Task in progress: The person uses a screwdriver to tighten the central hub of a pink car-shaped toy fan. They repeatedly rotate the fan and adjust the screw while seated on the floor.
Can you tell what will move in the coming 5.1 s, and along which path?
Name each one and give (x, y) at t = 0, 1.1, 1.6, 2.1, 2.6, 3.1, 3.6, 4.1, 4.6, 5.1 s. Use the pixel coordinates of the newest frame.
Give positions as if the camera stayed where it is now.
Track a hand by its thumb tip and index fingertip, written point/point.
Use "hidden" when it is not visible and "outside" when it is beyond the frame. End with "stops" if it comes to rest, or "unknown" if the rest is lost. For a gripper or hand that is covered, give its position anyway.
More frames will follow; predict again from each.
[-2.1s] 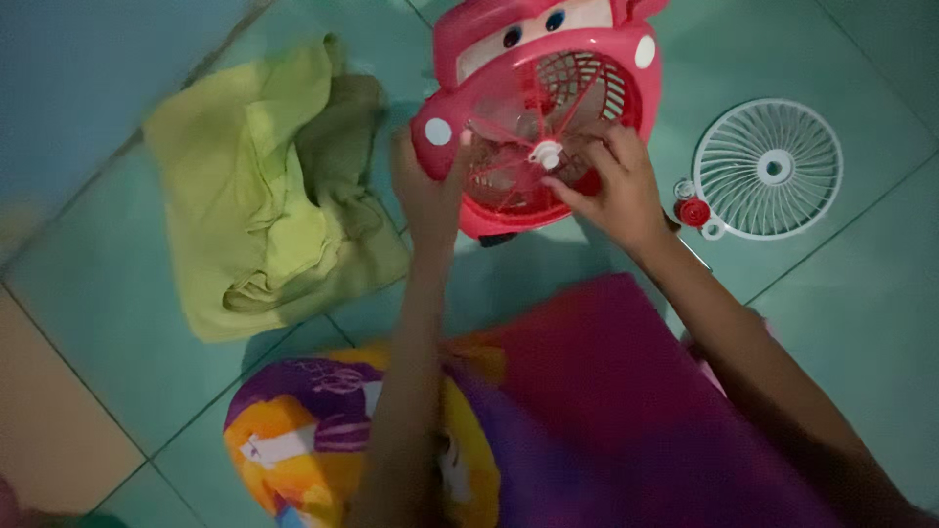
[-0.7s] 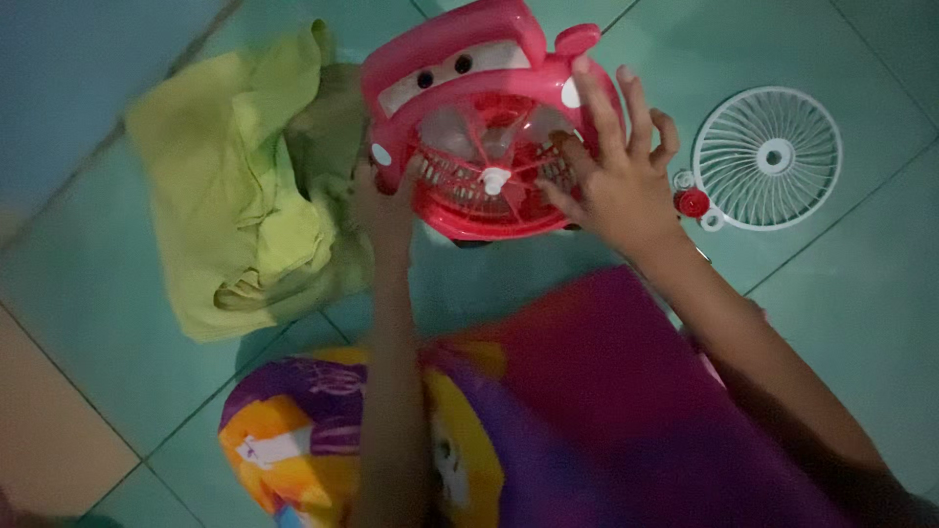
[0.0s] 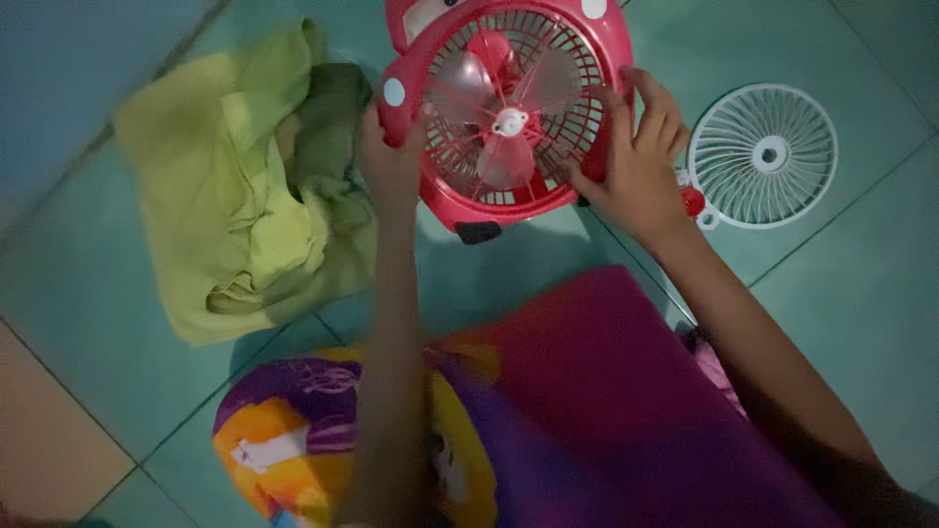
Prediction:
black and orange screwdriver: hidden hidden hidden (642, 188) (755, 169) (638, 123) (605, 124) (587, 114) (619, 120) (560, 141)
left hand: (425, 109)/(392, 87) (434, 116)/(389, 100) (430, 122)/(389, 103) (427, 123)/(396, 111) (419, 128)/(382, 106) (431, 126)/(388, 108) (433, 123)/(394, 115) (432, 125)/(400, 122) (431, 125)/(398, 117) (433, 124)/(394, 113)
right hand: (568, 171)/(595, 92) (537, 176)/(542, 128) (628, 177)/(642, 147) (643, 225)/(662, 187) (725, 184)/(743, 177) (609, 139)/(644, 105) (581, 139)/(607, 105) (570, 134)/(593, 94) (585, 138)/(619, 104) (546, 160)/(572, 119)

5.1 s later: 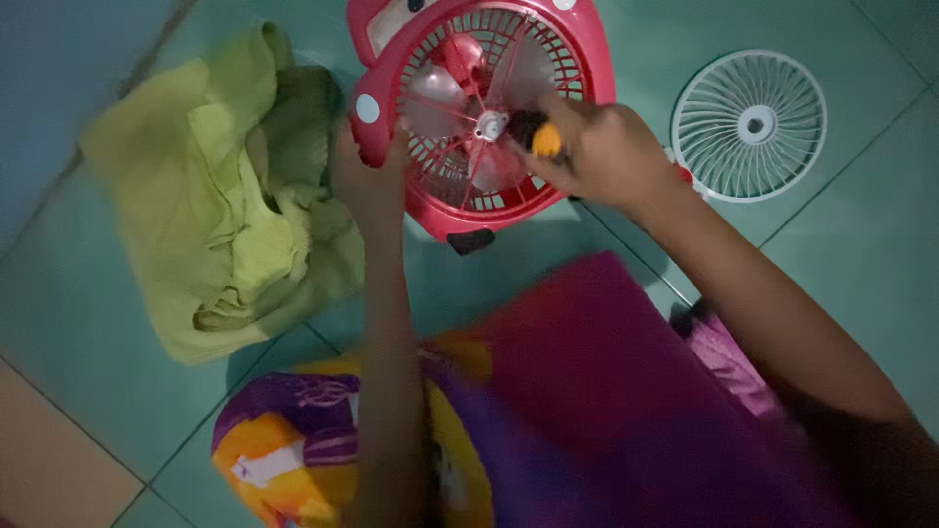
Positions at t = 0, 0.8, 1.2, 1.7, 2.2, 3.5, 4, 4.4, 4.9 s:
pink car-shaped toy fan: (481, 107) (478, 109) (478, 107) (473, 120) (506, 115) (485, 170) (495, 145) (492, 167) (489, 170)
black and orange screwdriver: (533, 133) (618, 137) (610, 100) (747, 190) (617, 226) (643, 198) stops
left hand: (404, 124)/(364, 116) (398, 128)/(351, 111) (395, 126)/(355, 111) (388, 136)/(346, 117) (433, 133)/(374, 107) (438, 220)/(398, 197) (450, 190)/(454, 167) (445, 228)/(432, 214) (379, 216)/(366, 198)
right hand: (522, 153)/(544, 109) (585, 147)/(616, 126) (575, 116)/(604, 88) (759, 180)/(761, 188) (620, 242)/(637, 205) (574, 141)/(607, 91) (581, 132)/(633, 61) (575, 171)/(620, 94) (585, 143)/(582, 145)

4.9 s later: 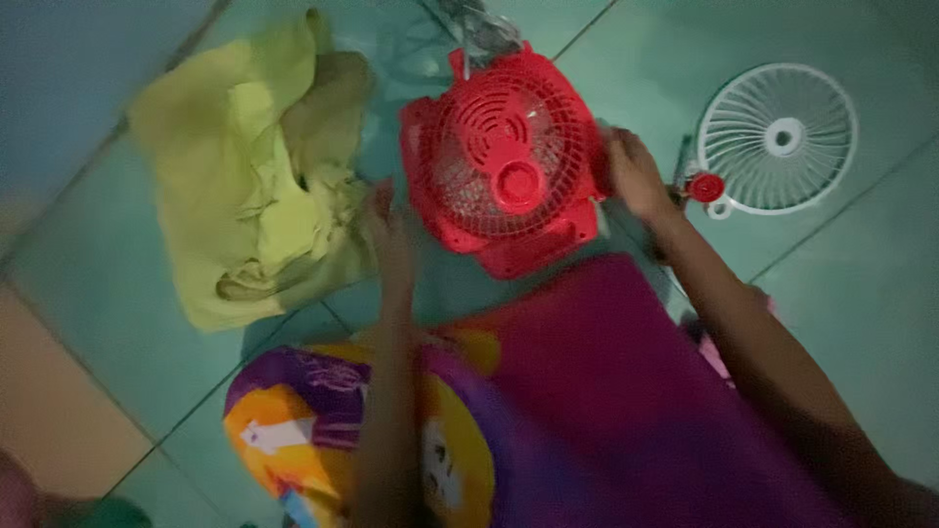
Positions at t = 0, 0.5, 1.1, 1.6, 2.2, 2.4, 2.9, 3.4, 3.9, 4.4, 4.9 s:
pink car-shaped toy fan: (506, 158) (503, 154) (505, 171) (497, 173) (496, 176) (494, 172) (495, 173) (510, 162) (494, 127) (490, 73) (502, 79)
left hand: (394, 200)/(381, 180) (423, 169)/(396, 152) (425, 186)/(411, 166) (415, 181)/(370, 165) (487, 188)/(434, 141) (490, 189)/(469, 136) (441, 230)/(432, 194) (453, 227)/(408, 184) (432, 141)/(377, 122) (420, 52)/(372, 45) (442, 65)/(385, 44)
right hand: (606, 136)/(602, 136) (610, 138)/(605, 143) (603, 159)/(602, 166) (589, 163)/(588, 175) (587, 181)/(583, 192) (593, 180)/(597, 170) (585, 253)/(582, 216) (606, 229)/(609, 176) (601, 95)/(609, 80) (579, 101)/(622, 53) (515, 113)/(521, 83)

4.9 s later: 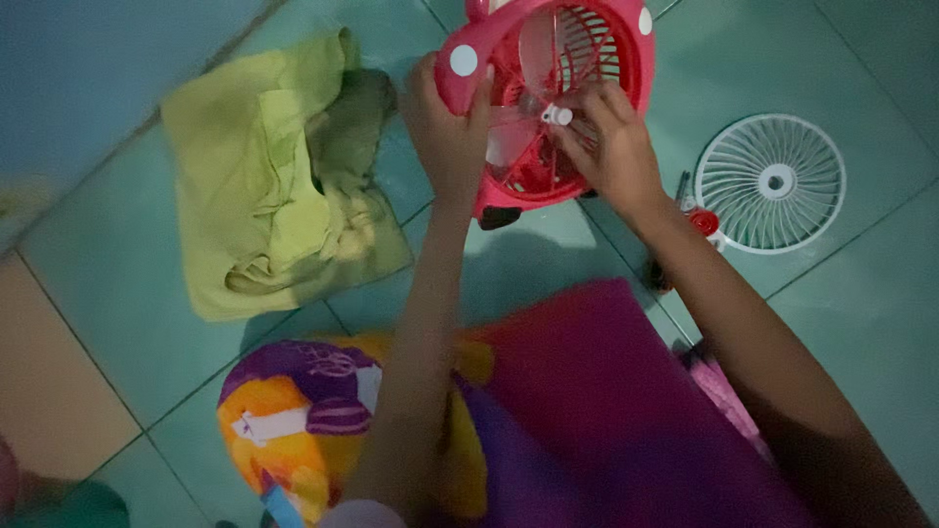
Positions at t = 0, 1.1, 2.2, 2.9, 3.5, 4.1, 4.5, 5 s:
pink car-shaped toy fan: (546, 95) (532, 119) (502, 125) (548, 115) (499, 129) (422, 164) (458, 168) (461, 161)
left hand: (489, 78)/(437, 54) (463, 91)/(433, 58) (418, 119)/(399, 114) (487, 142)/(456, 120) (411, 151)/(396, 136) (367, 197)/(385, 177) (383, 199)/(387, 188) (386, 188)/(383, 175)
right hand: (554, 129)/(565, 100) (643, 192)/(653, 167) (550, 229)/(573, 188) (587, 229)/(612, 163) (640, 182)/(665, 154) (589, 165)/(588, 135) (578, 148)/(576, 140) (601, 151)/(605, 133)

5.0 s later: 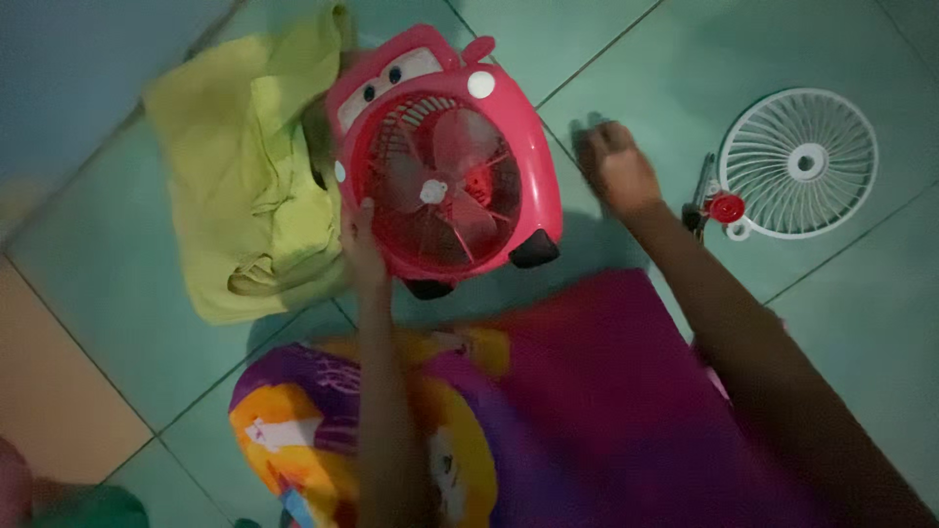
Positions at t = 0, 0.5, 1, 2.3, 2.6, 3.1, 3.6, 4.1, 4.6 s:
pink car-shaped toy fan: (443, 169) (463, 153) (540, 148) (534, 141) stops
black and orange screwdriver: (697, 211) (697, 211) (697, 211) (697, 211) (697, 211) (697, 211) (691, 240) (681, 232) (677, 196)
small metal screw: hidden hidden (798, 219) (766, 231) (752, 230) hidden hidden hidden hidden
left hand: (365, 201)/(365, 186) (374, 181)/(359, 173) (465, 135)/(446, 125) (717, 229)/(730, 203) (721, 231)/(733, 200) (724, 253)/(712, 197) (511, 160)/(471, 128) (481, 173)/(438, 124) (477, 176)/(434, 129)
right hand: (586, 153)/(590, 134) (619, 152)/(625, 144) (809, 221)/(796, 225) (782, 248)/(783, 237) (764, 245)/(772, 232) (772, 235)/(773, 221) (659, 252)/(711, 234) (667, 245)/(690, 231) (679, 188)/(679, 183)

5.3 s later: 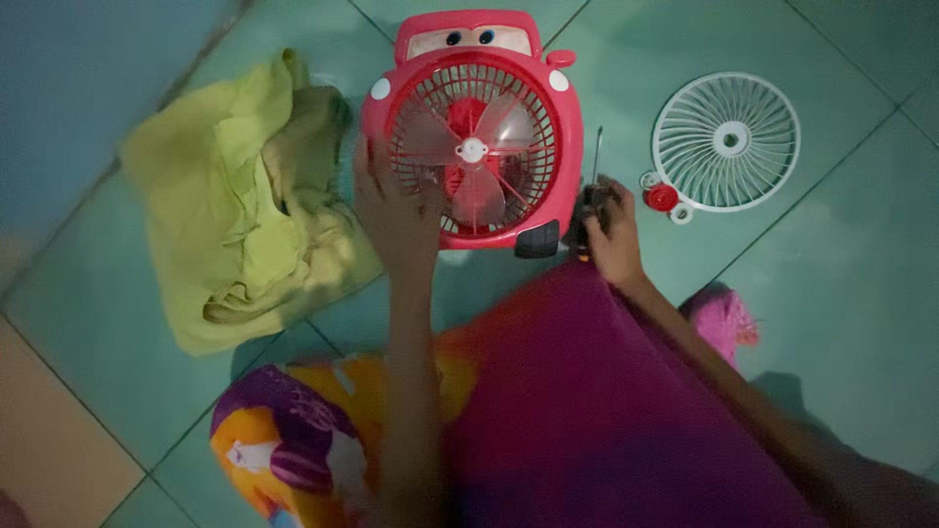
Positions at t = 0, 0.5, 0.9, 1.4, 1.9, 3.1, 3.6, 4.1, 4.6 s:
black and orange screwdriver: (590, 210) (706, 230) (674, 259) (683, 257) (686, 267) (680, 256) (671, 256) stops
left hand: (427, 176)/(371, 133) (665, 246)/(649, 200) (617, 201)/(638, 177) (647, 201)/(650, 170) (663, 216)/(665, 172) (661, 218)/(669, 191) (647, 217)/(652, 168) (409, 167)/(346, 134) (398, 133)/(361, 102)
right hand: (588, 211)/(595, 193) (688, 242)/(697, 221) (661, 273)/(683, 257) (673, 269)/(689, 257) (681, 268)/(689, 258) (686, 230)/(700, 215) (711, 218)/(733, 201) (714, 169)/(750, 137) (587, 155)/(594, 141)

